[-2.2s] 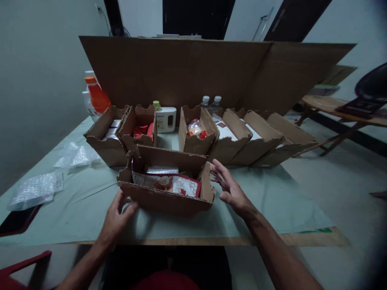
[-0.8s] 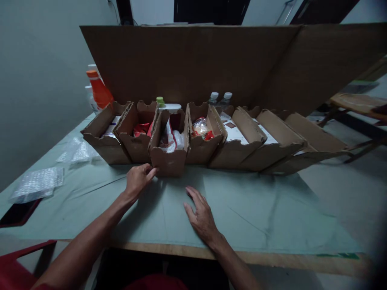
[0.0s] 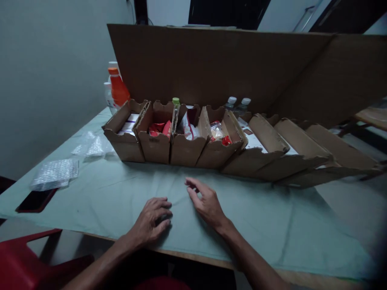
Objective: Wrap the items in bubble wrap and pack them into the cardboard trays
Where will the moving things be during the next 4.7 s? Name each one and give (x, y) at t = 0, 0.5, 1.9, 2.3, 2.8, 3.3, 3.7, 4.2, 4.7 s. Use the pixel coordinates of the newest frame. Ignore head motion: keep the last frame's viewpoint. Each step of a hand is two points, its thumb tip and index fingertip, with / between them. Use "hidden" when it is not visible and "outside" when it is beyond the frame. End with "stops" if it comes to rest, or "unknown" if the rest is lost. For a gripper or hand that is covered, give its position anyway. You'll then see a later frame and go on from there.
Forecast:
cardboard tray with red packets: (156, 134) (153, 139) (205, 177) stops
long bubble wrap strip: (101, 146) (101, 146) (101, 146) (95, 148) (113, 221) (148, 223) (152, 219) (178, 216) (173, 213)
left hand: (167, 221)/(172, 216) (148, 205)/(149, 194) (109, 168)/(110, 158) (100, 150)/(102, 149) (157, 214)/(160, 214) (129, 224)/(134, 211) (120, 215)/(123, 208) (136, 209)/(138, 189) (143, 220)/(150, 202)
right hand: (190, 188)/(183, 180) (160, 152)/(154, 153) (230, 216)/(232, 204) (228, 216)/(226, 207) (176, 244)/(177, 220) (170, 234)/(180, 210) (180, 221)/(176, 218) (243, 239)/(254, 225) (170, 222)/(169, 207)

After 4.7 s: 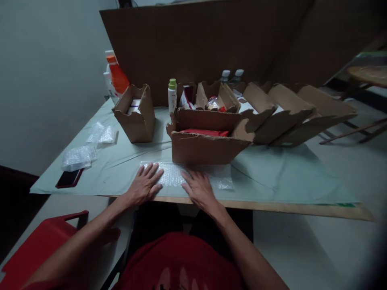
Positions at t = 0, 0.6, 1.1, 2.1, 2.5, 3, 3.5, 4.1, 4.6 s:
long bubble wrap strip: (183, 176) (184, 176) (168, 186) (158, 162) (156, 163) (157, 166) (156, 168) (157, 163) (156, 165)
left hand: (159, 184)/(163, 171) (144, 177)/(142, 177) (156, 145)/(157, 138) (151, 180)/(149, 165) (153, 183)/(156, 174) (154, 185)/(156, 174) (151, 179)/(154, 168) (150, 171)/(150, 162) (148, 174)/(144, 170)
right hand: (182, 182)/(179, 172) (221, 173)/(223, 174) (178, 215)/(178, 217) (173, 188)/(165, 180) (170, 179)/(165, 175) (168, 179)/(163, 177) (168, 176)/(163, 175) (166, 169)/(163, 163) (163, 171)/(160, 169)

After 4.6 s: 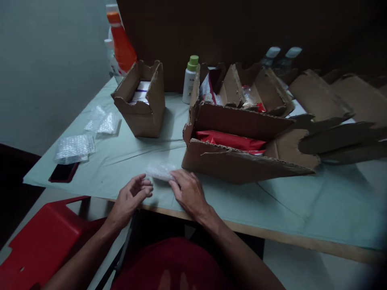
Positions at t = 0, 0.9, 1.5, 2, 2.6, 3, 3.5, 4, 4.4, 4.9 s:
cardboard tray with red packets: (239, 148) (239, 148) (238, 159) (237, 152) (225, 150) (223, 152) (356, 132) (307, 133) (167, 144) (151, 144)
long bubble wrap strip: (162, 172) outside (211, 144) (205, 144) (198, 144) (193, 147) (207, 139) (229, 125) (141, 154) (139, 161)
left hand: (150, 185)/(147, 176) (200, 159)/(214, 152) (197, 165)/(212, 162) (200, 163)/(212, 159) (200, 169)/(183, 140) (204, 168)/(196, 161) (368, 211)/(277, 112) (289, 182)/(244, 127) (152, 172)/(142, 158) (158, 182)/(136, 162)
right hand: (170, 181)/(166, 177) outside (221, 136)/(214, 133) (191, 147)/(191, 148) (303, 186)/(312, 159) (254, 177)/(246, 169) outside (380, 174)/(345, 162) (197, 153)/(197, 135) (183, 134)/(194, 110)

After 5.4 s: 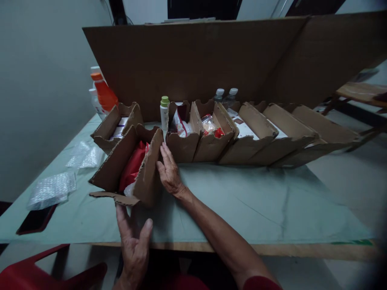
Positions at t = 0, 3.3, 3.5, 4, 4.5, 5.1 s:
cardboard tray with red packets: (132, 168) (148, 137) stops
cardboard tray with white and purple boxes: (117, 126) (117, 126) (117, 126) (117, 126) (117, 126) (196, 163)
bubble wrap sheet: (52, 189) (55, 185) (81, 194) (170, 227) (174, 220) (174, 220)
left hand: (148, 216)/(118, 198) (38, 191)/(41, 185) (65, 190)/(71, 185) (155, 223)/(163, 221) (156, 194)/(154, 175) (172, 180)/(167, 167)

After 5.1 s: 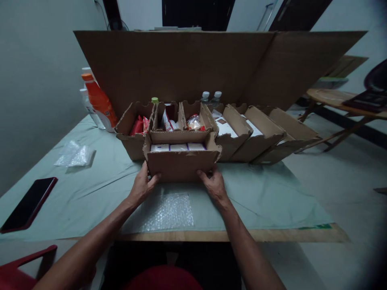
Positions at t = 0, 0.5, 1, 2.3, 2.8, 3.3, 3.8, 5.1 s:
bubble wrap sheet: (162, 212) (162, 212) (162, 208) (169, 205) (167, 203) (173, 187) (171, 203) (175, 202)
left hand: (159, 173)/(155, 162) (159, 174)/(157, 166) (137, 208)/(137, 198) (150, 220)/(153, 199) (139, 198)/(141, 198) (137, 196)/(140, 199) (170, 224)/(174, 193) (144, 204)/(137, 197)
right hand: (197, 169)/(201, 161) (197, 167)/(200, 161) (196, 198)/(195, 191) (189, 210)/(190, 194) (189, 194)/(185, 190) (203, 198)/(194, 199) (177, 210)/(174, 191) (200, 198)/(204, 189)

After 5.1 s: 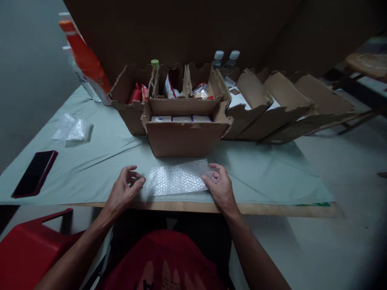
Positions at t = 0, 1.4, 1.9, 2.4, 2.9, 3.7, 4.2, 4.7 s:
cardboard tray with white and purple boxes: (184, 129) (184, 129) (184, 129) (185, 128) (187, 125) (210, 106) (91, 142) (75, 152)
bubble wrap sheet: (177, 178) (184, 114) (185, 115) (185, 115) (184, 106) (211, 89) (86, 129) (69, 146)
left hand: (144, 178)/(138, 172) (154, 124)/(153, 130) (139, 116)/(144, 105) (167, 135)/(151, 114) (165, 131)/(144, 104) (174, 115)/(150, 81) (70, 154)/(38, 139) (81, 177)/(40, 170)
right hand: (202, 175)/(207, 166) (221, 119)/(218, 122) (241, 108)/(244, 103) (206, 130)/(209, 116) (221, 131)/(224, 113) (239, 116)/(238, 104) (122, 137)/(131, 112) (118, 140)/(118, 130)

